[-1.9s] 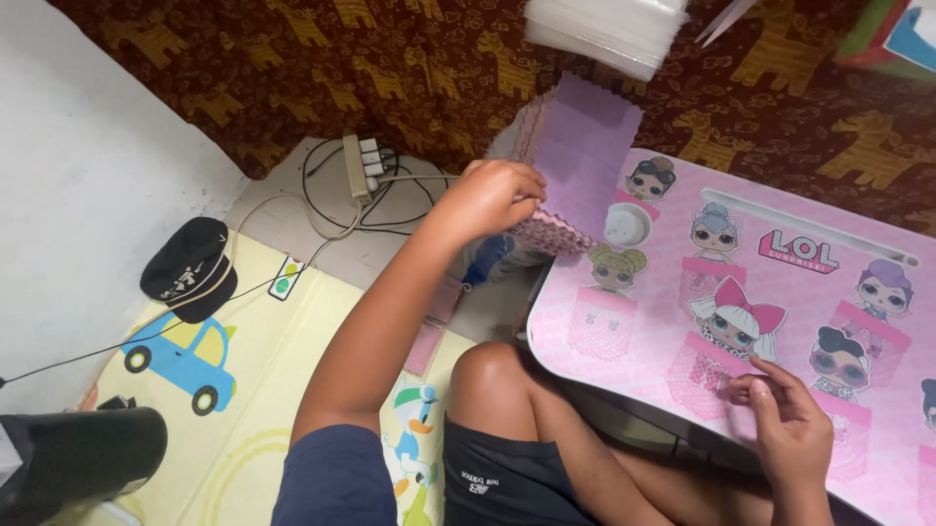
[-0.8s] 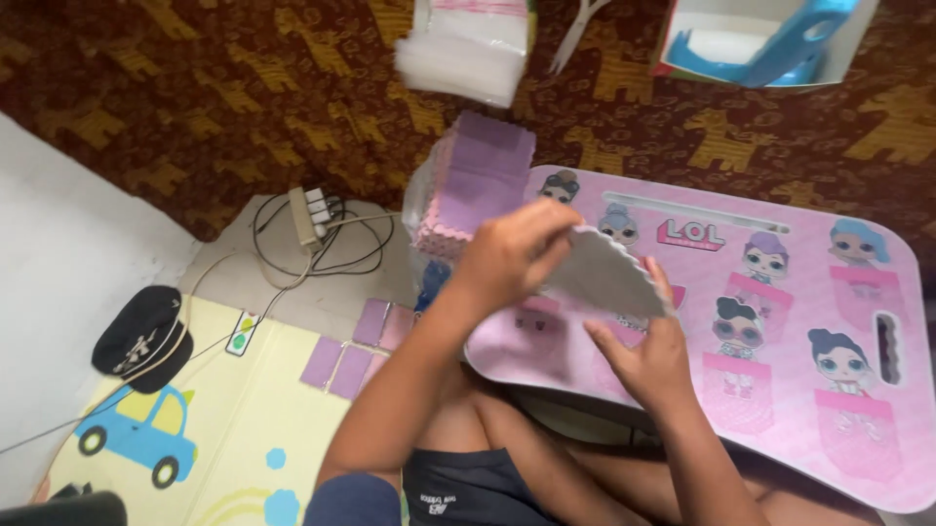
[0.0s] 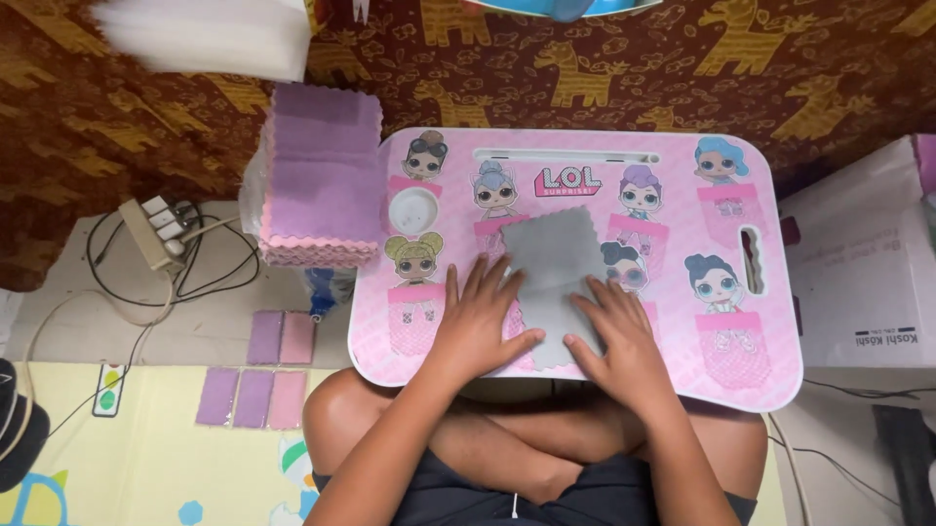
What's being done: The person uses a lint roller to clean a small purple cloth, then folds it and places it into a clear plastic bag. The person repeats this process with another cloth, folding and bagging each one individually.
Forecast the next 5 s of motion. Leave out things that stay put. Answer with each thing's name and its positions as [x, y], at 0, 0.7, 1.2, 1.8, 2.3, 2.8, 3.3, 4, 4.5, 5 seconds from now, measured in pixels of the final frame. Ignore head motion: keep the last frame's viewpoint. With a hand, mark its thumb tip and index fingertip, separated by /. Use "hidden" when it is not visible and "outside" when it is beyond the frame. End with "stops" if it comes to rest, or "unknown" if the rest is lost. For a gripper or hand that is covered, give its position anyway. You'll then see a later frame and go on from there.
blue-handled lint roller: [567, 7] [567, 7] [567, 7] [593, 228] [580, 220] [581, 280] [589, 341] [585, 286] [567, 338] [547, 212]
left hand: [544, 334]/[521, 276] [523, 331]/[512, 272] [518, 330]/[510, 274] [518, 325]/[512, 270] [521, 323]/[513, 268] [516, 319]/[510, 265] [514, 318]/[507, 264] [513, 321]/[509, 268] [517, 320]/[485, 249] [514, 323]/[485, 249]
right hand: [564, 337]/[570, 299] [556, 286]/[559, 242] outside [624, 299]/[629, 252] [583, 274]/[588, 231] [585, 336]/[592, 291] [595, 401]/[606, 351] [596, 342]/[602, 300] [579, 392]/[584, 346] [551, 254]/[561, 221]

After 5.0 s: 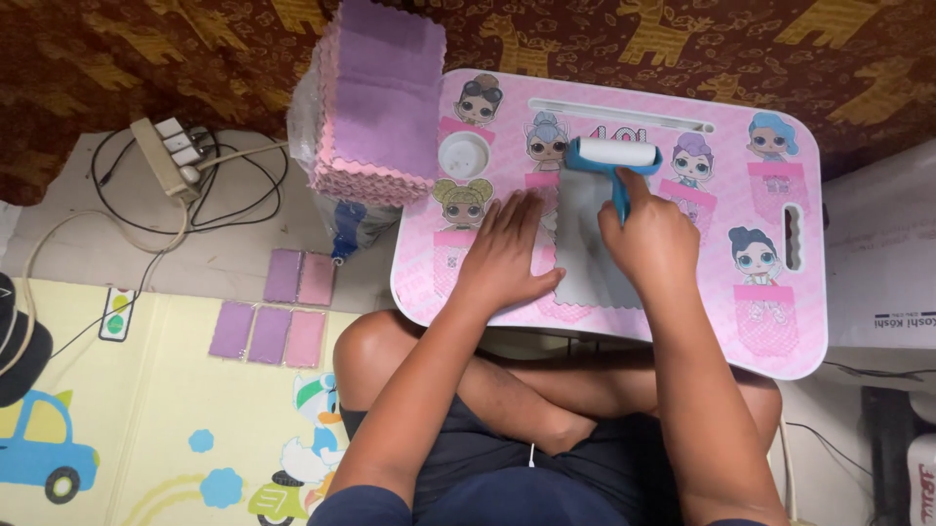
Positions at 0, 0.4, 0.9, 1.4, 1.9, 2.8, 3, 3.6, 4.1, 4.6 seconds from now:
blue-handled lint roller: [614, 165] [593, 191] [594, 262] [592, 208] [598, 320] [591, 252] [597, 319] [641, 238] [645, 195] [647, 324]
left hand: [561, 276]/[539, 200] [562, 277]/[538, 202] [534, 249]/[541, 206] [529, 242]/[540, 203] [539, 249]/[559, 227] [540, 242]/[545, 204] [558, 256]/[552, 209] stops
right hand: [611, 210]/[621, 178] [591, 232]/[596, 204] [598, 315]/[602, 279] [587, 258]/[595, 222] [598, 384]/[604, 341] [584, 307]/[595, 268] [595, 386]/[607, 335] [632, 287]/[643, 252] [636, 246]/[647, 210] [656, 386]/[664, 336]

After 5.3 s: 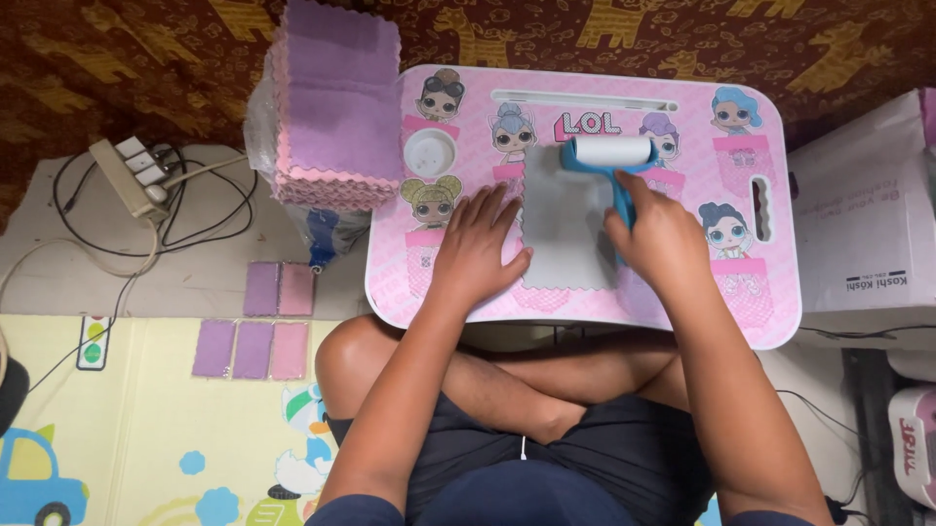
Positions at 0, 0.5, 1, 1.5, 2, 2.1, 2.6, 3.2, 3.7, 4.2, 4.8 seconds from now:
blue-handled lint roller: [613, 164] [633, 309] [590, 190] [591, 219] [590, 270] [574, 250] [557, 146] [557, 207] [566, 310] [556, 165] [610, 189]
left hand: [528, 252]/[518, 202] [527, 251]/[518, 204] [530, 254]/[511, 200] [528, 254]/[510, 200] [527, 272]/[506, 196] [527, 273]/[504, 192] [529, 273]/[502, 187] [504, 239]/[502, 187] [499, 238]/[507, 193] [508, 238]/[505, 193] [531, 257]/[524, 214]
right hand: [613, 215]/[620, 181] [652, 367]/[651, 316] [590, 238]/[596, 206] [591, 268]/[598, 234] [596, 324]/[603, 286] [579, 299]/[583, 265] [554, 193]/[560, 159] [554, 256]/[560, 220] [565, 368]/[571, 318] [548, 213]/[558, 179] [605, 239]/[611, 201]

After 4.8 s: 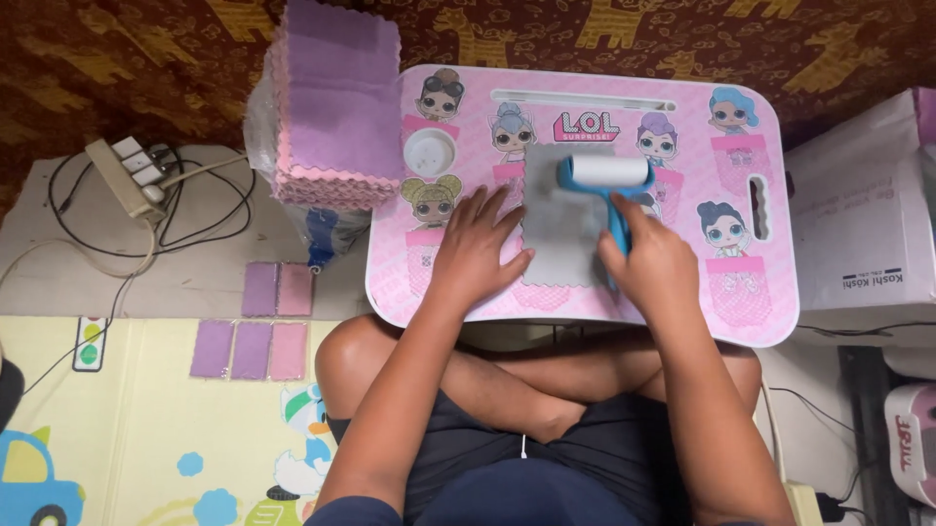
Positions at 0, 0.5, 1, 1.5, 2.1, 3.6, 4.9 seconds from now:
blue-handled lint roller: [610, 187] [630, 304] [633, 256] [612, 154] [638, 298] [685, 169] [688, 167]
left hand: [531, 255]/[523, 212] [529, 253]/[528, 213] [530, 257]/[526, 217] [531, 256]/[526, 216] [529, 258]/[525, 216] [526, 253]/[516, 212] [521, 282]/[515, 282]
right hand: [605, 237]/[611, 198] [646, 360]/[647, 312] [640, 306]/[645, 270] [612, 202]/[619, 166] [663, 353]/[658, 305] [663, 224]/[701, 189] [608, 295]/[613, 278]

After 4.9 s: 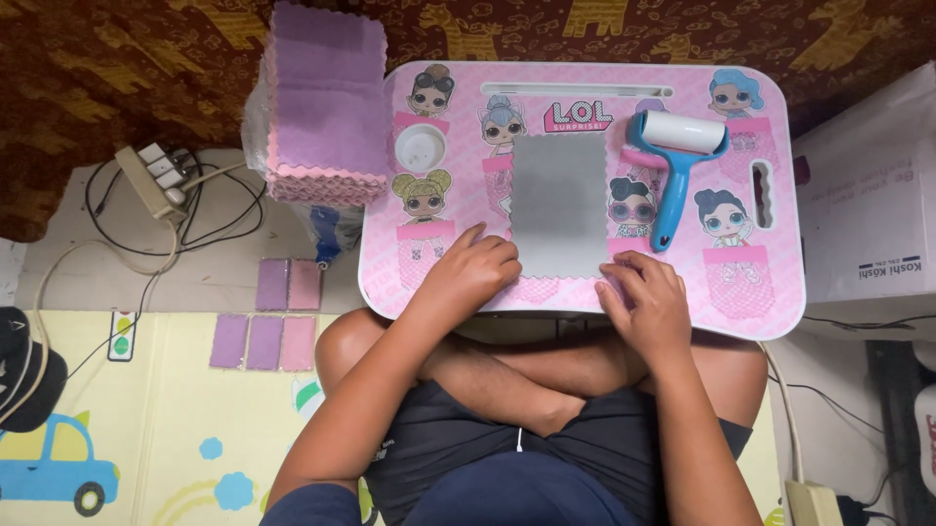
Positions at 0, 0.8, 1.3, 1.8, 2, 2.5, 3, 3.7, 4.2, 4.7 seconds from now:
purple and gray scalloped cloth: [560, 206] [553, 218] [543, 230] [548, 208] [551, 203] [551, 198] stops
left hand: [511, 273]/[506, 274] [513, 283]/[506, 282] [500, 285]/[499, 283] [514, 231]/[514, 228] [510, 211]/[506, 206] [510, 204]/[510, 203] [508, 206]/[502, 212] [508, 205]/[498, 213] [510, 203]/[500, 200] [513, 202]/[504, 172]
right hand: [600, 286]/[605, 268] [585, 309]/[598, 279] [596, 283]/[594, 281] [602, 221]/[612, 193] [595, 229]/[612, 192] [587, 201]/[584, 191] [587, 196]/[578, 180] [589, 199]/[584, 174] stops

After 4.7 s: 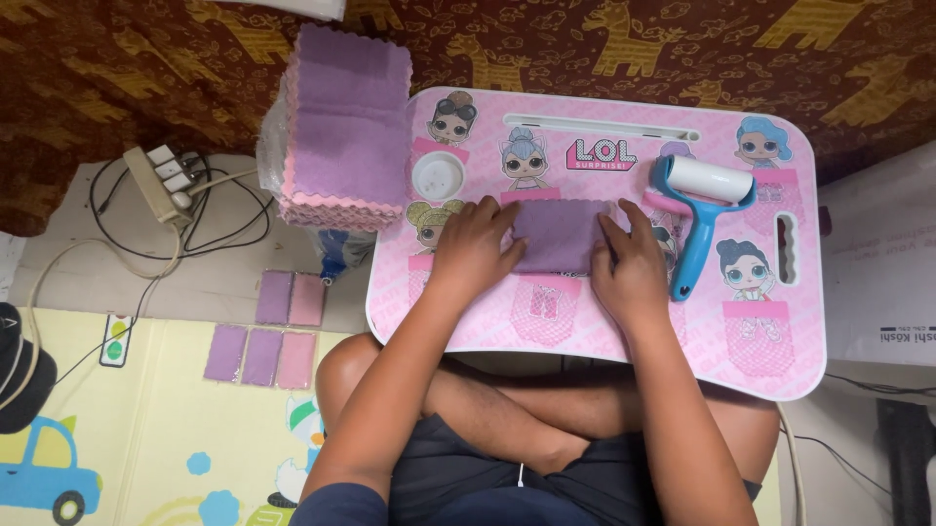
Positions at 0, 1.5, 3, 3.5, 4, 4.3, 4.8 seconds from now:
purple and gray scalloped cloth: [559, 237] [545, 249] stops
blue-handled lint roller: [703, 200] [655, 244] [587, 229] [632, 233] [545, 233] [624, 234] [545, 232]
left hand: [525, 241]/[517, 210] [500, 231]/[515, 222] [503, 236]/[512, 218] [497, 227]/[509, 213] [485, 217]/[498, 202] [495, 227]/[505, 215] [482, 215]/[494, 200]
right hand: [603, 242]/[603, 215] [734, 272]/[708, 240] [648, 241]/[630, 217] [709, 253]/[683, 224] [609, 240]/[580, 217] [691, 252]/[672, 227] [599, 239]/[579, 216]

